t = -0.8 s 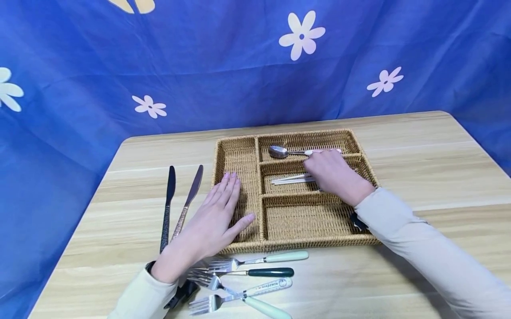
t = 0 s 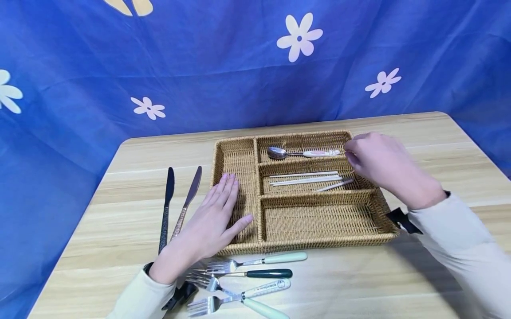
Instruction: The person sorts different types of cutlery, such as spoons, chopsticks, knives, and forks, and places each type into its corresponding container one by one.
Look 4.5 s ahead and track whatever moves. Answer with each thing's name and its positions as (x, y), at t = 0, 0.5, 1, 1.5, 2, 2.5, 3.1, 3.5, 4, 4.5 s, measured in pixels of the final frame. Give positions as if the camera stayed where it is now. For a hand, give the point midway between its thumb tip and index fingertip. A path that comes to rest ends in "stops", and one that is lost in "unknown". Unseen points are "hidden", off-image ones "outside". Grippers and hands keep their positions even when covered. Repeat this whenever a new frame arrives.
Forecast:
black table knife: (166, 209) (166, 209) (166, 209) (166, 209) (166, 209) (166, 209) (165, 212) (165, 214) (161, 207) (173, 198)
right hand: (338, 159) (353, 161) (360, 173) stops

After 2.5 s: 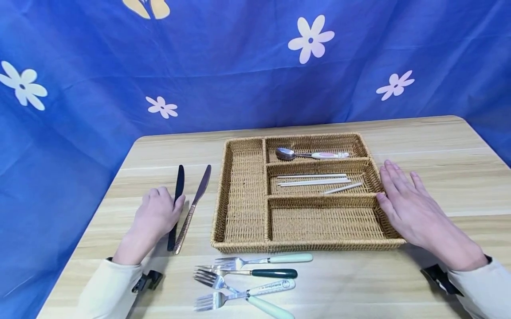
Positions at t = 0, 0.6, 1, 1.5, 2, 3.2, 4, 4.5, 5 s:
black table knife: (176, 206) (175, 208) (175, 209) (172, 203) (185, 194) (228, 183) (247, 192) (250, 198) (252, 197)
left hand: (159, 199) (158, 204) (158, 209) (159, 206) (170, 200) (214, 184) (233, 191) (230, 201) (234, 204)

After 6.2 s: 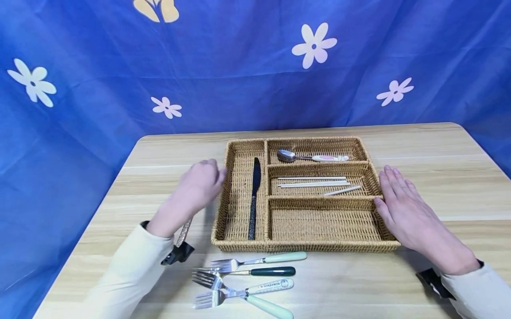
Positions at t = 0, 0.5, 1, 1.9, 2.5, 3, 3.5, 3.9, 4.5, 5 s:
copper table knife: (185, 229) (185, 229) (196, 204) (195, 204) (192, 202) (192, 192) (207, 191) (213, 189) (230, 187) (239, 185)
left hand: (207, 175) (175, 193) (180, 204) (176, 205) (173, 203) (170, 200) (184, 200) (188, 199) (208, 198) (219, 192)

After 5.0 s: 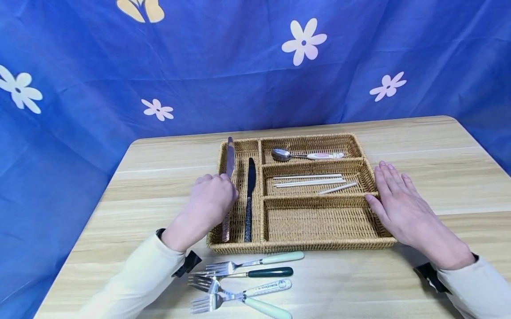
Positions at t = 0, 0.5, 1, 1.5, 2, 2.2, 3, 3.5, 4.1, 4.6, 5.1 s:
copper table knife: (228, 189) (242, 189) (241, 194) (241, 198) stops
left hand: (213, 194) (225, 193) (221, 199) (221, 207) (222, 206) (222, 207) (226, 207) (248, 275) (237, 292) (232, 290) (225, 286)

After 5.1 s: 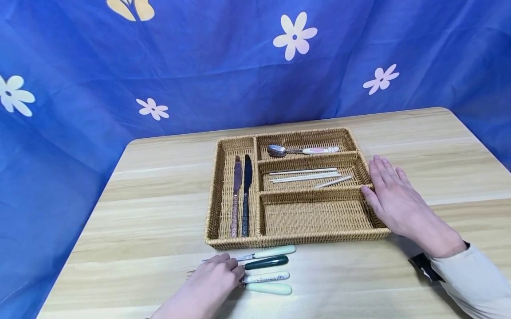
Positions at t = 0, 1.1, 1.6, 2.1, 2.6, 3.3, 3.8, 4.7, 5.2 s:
white patterned-handle fork: (241, 280) (246, 274) (259, 262) (282, 236) (294, 214) (310, 208) (309, 207) stops
dark green-handled fork: (243, 267) (265, 261) stops
left hand: (223, 281) (243, 280) (256, 263) (279, 236) (288, 215) (305, 210) stops

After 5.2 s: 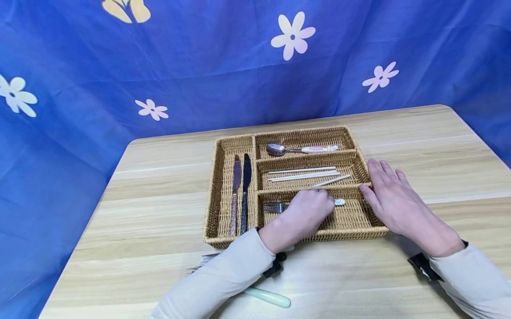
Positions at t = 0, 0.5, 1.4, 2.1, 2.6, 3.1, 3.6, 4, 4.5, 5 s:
mint-handled fork: (247, 290) (247, 290) (247, 290) (247, 290) (243, 291) (249, 286) (266, 276) (285, 250) (296, 216) (303, 208)
left hand: (306, 210) (308, 213) (254, 244) (240, 284) (241, 294) (243, 281) (261, 272) (275, 248) (282, 223) (287, 211)

